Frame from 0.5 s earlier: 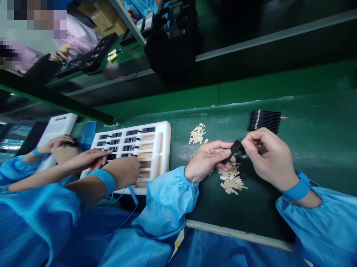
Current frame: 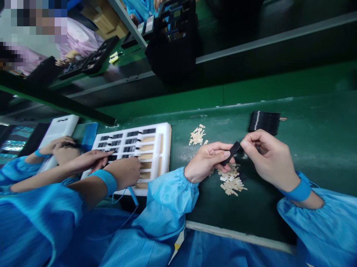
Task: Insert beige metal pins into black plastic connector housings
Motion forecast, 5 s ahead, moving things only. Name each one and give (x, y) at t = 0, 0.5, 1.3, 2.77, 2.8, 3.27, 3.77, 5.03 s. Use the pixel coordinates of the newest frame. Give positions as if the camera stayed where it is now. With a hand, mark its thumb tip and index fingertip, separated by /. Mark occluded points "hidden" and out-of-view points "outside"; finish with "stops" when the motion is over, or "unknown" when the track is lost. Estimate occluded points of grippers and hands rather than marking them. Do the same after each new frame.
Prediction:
flat black plastic housing: (231, 152) (228, 161) (232, 161) (241, 91) stops
flat black plastic housing: hidden hidden hidden hidden hidden hidden (229, 146) (226, 133)
left hand: (232, 153)/(236, 148) (231, 159)/(236, 155) (231, 160)/(239, 154) (227, 126)/(226, 116) (228, 130)/(227, 119) (232, 153)/(233, 137) (223, 137)/(230, 138) (223, 135)/(224, 134)
right hand: (244, 142)/(245, 146) (239, 151)/(234, 153) (244, 146)/(234, 156) (265, 128)/(265, 125) (262, 130)/(263, 127) (265, 130)/(262, 127) (240, 148)/(234, 145) unknown

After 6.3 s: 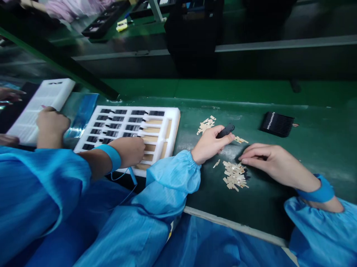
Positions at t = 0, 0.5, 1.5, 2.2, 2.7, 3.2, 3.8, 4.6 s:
flat black plastic housing: (225, 131) (230, 137) (227, 135) (233, 142) (213, 125) (232, 135) (235, 145) (234, 138)
small black and gold flex strip: (241, 154) (242, 147) (243, 142) (243, 146) (224, 122) (246, 140) (244, 145) (249, 137)
left hand: (237, 137)/(229, 141) (241, 142)/(233, 144) (234, 139)/(234, 136) (240, 147)/(237, 147) (224, 122)/(220, 126) (242, 136)/(236, 139) (241, 146)/(238, 142) (239, 144)/(240, 135)
right hand: (242, 157)/(242, 162) (243, 148)/(243, 150) (247, 145)/(246, 149) (245, 146)/(244, 149) (243, 147)/(236, 144) (259, 135)/(251, 135) (248, 142)/(247, 152) (253, 139)/(252, 138)

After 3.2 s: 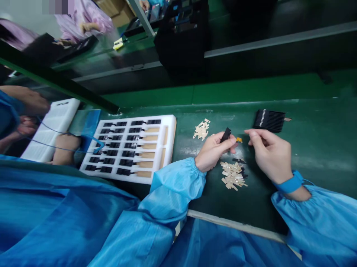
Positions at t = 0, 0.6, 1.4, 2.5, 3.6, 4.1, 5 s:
flat black plastic housing: (225, 136) (230, 145) (230, 138) stops
left hand: (235, 135)/(230, 139) (235, 145)/(233, 142) (234, 143)/(235, 135) (234, 148)/(239, 136) (234, 148)/(240, 136) (235, 148)/(239, 136) (239, 141)/(235, 138)
right hand: (251, 133)/(245, 133) (241, 141)/(242, 150) (246, 138)/(245, 137) (242, 143)/(239, 144) (242, 144)/(239, 143) (242, 144)/(238, 143) (244, 143)/(243, 129)

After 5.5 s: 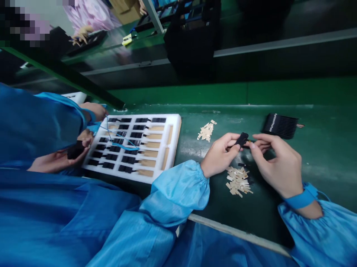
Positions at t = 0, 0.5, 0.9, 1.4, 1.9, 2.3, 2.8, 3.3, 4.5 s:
flat black plastic housing: (240, 141) (245, 147) (245, 146) (242, 149) (242, 149) (245, 144) (246, 147) (246, 150) (246, 151)
left hand: (242, 146)/(245, 139) (249, 155)/(247, 147) (250, 154)/(247, 147) (242, 152)/(247, 145) (242, 152)/(247, 146) (248, 150)/(244, 144) (250, 153)/(247, 146) (248, 153)/(248, 142) (248, 153)/(249, 145)
right hand: (254, 146)/(255, 137) (255, 149)/(256, 150) (256, 149)/(257, 150) (255, 148)/(256, 152) (255, 147)/(257, 147) (254, 145)/(256, 147) (254, 145)/(257, 148) (255, 148)/(254, 146) (262, 142)/(263, 146)

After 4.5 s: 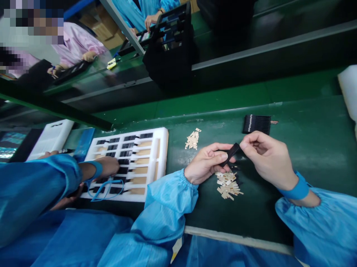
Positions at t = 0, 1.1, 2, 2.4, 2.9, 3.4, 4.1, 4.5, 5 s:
flat black plastic housing: (230, 154) (223, 160) (218, 156) (214, 163) (219, 110) stops
flat black plastic housing: hidden hidden hidden hidden hidden (231, 149) (217, 138) (213, 137) (221, 147)
small black and gold flex strip: hidden hidden hidden hidden (230, 168) (230, 168) (231, 164) (232, 151) (232, 152)
left hand: (229, 156)/(232, 147) (228, 158)/(232, 150) (229, 155)/(232, 148) (232, 155)/(231, 153) (222, 147)/(227, 149) (229, 152)/(230, 143) (215, 140)/(218, 137) (214, 141)/(215, 137) (225, 153)/(228, 144)
right hand: (241, 143)/(243, 146) (240, 145)/(234, 148) (231, 152)/(232, 145) (226, 155)/(232, 155) (256, 132)/(261, 129) (243, 147)/(238, 145) (238, 162)/(238, 161) (237, 153)/(236, 151) (231, 152)/(236, 153)

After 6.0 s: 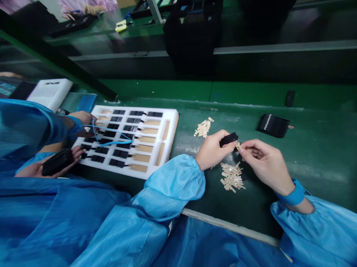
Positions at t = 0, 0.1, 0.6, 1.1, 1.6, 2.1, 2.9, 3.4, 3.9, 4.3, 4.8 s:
flat black plastic housing: (229, 139) (229, 139) (232, 143) (214, 128) (225, 139) (231, 145) (227, 137) (223, 139) (235, 152) (234, 140) (239, 143)
small black and gold flex strip: (239, 147) (239, 147) (242, 147) (244, 141) (241, 146) (241, 149) (244, 141) (233, 127) (244, 144) (250, 141) (245, 144)
small beige backing strip: (238, 145) (237, 145) (230, 137) (223, 130) (222, 127) (222, 124) stops
left hand: (236, 143)/(231, 144) (236, 143)/(231, 144) (238, 146)/(239, 145) (219, 132)/(218, 135) (238, 143)/(236, 143) (236, 150)/(237, 148) (243, 142)/(239, 143) (229, 134)/(229, 133) (240, 149)/(239, 145) (235, 145)/(238, 138) (244, 151)/(245, 144)
right hand: (239, 149)/(240, 150) (240, 149)/(240, 151) (244, 148)/(243, 149) (248, 146)/(246, 148) (245, 148)/(244, 150) (243, 148)/(241, 150) (249, 141)/(248, 142) (254, 137)/(252, 142) (243, 145)/(246, 150) (247, 145)/(250, 146) (244, 147)/(247, 148)

